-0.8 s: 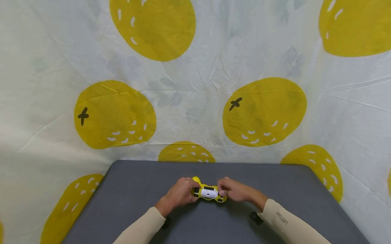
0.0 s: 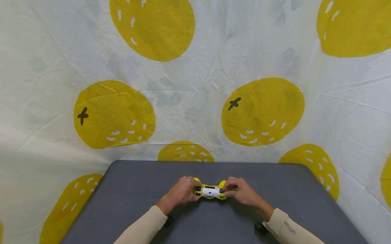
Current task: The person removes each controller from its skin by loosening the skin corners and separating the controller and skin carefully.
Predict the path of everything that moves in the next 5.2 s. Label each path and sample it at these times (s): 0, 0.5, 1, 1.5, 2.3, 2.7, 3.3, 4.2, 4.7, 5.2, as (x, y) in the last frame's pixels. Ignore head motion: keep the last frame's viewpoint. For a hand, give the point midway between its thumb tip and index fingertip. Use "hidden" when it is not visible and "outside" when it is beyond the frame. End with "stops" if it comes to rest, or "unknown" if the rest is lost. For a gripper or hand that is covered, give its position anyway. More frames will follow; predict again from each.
right hand: (227, 195) (222, 199) (224, 198) (223, 197) (227, 198) (232, 198) (225, 190) (220, 194) stops

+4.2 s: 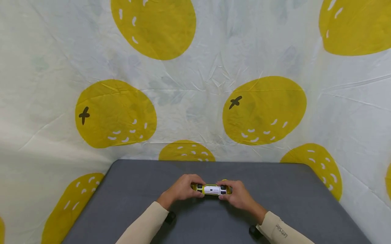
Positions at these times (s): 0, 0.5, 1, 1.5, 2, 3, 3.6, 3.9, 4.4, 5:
left hand: (210, 192) (211, 188) (209, 189) (208, 191) (206, 189) (202, 185) (208, 191) (209, 191) (206, 190) (197, 194)

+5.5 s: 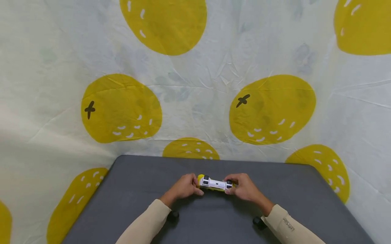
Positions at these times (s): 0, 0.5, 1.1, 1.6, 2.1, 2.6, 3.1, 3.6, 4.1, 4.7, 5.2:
white game controller: (217, 184) (217, 187) (219, 184) (221, 182) (220, 178) stops
yellow silicone controller skin: (216, 189) (217, 191) (219, 190) (221, 187) (220, 182) stops
left hand: (203, 191) (213, 189) (214, 185) (216, 183) (214, 178) stops
right hand: (228, 190) (228, 190) (233, 188) (236, 185) (237, 179) (238, 176) stops

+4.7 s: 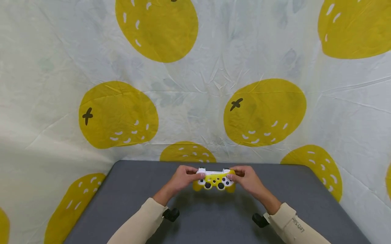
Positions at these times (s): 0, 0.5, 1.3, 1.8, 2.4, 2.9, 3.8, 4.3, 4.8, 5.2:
white game controller: (214, 178) (214, 179) (213, 179) (212, 181) (212, 184) stops
yellow silicone controller skin: (214, 180) (214, 181) (213, 181) (212, 183) (212, 186) (211, 186) stops
left hand: (208, 176) (207, 177) (207, 175) (206, 179) (207, 182) (206, 184) (204, 184) (204, 185) stops
right hand: (231, 174) (230, 175) (229, 175) (229, 178) (228, 182) (226, 183) (225, 183) (225, 185) stops

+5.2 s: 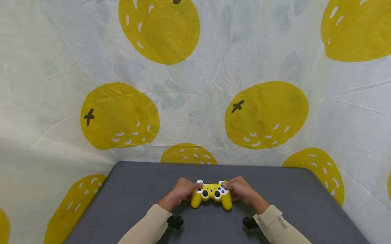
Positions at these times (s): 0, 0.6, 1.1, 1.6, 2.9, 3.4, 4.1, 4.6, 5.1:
right hand: (226, 189) (226, 190) (228, 190) (230, 192) (229, 190) (230, 193) (228, 197) (229, 199) (224, 193)

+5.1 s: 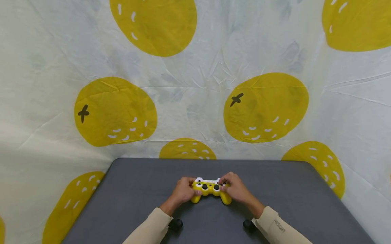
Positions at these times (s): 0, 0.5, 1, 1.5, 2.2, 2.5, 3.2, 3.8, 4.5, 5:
right hand: (224, 188) (227, 189) (225, 188) (224, 191) (214, 184) (211, 187) (213, 188) (211, 190) (229, 194) (230, 196)

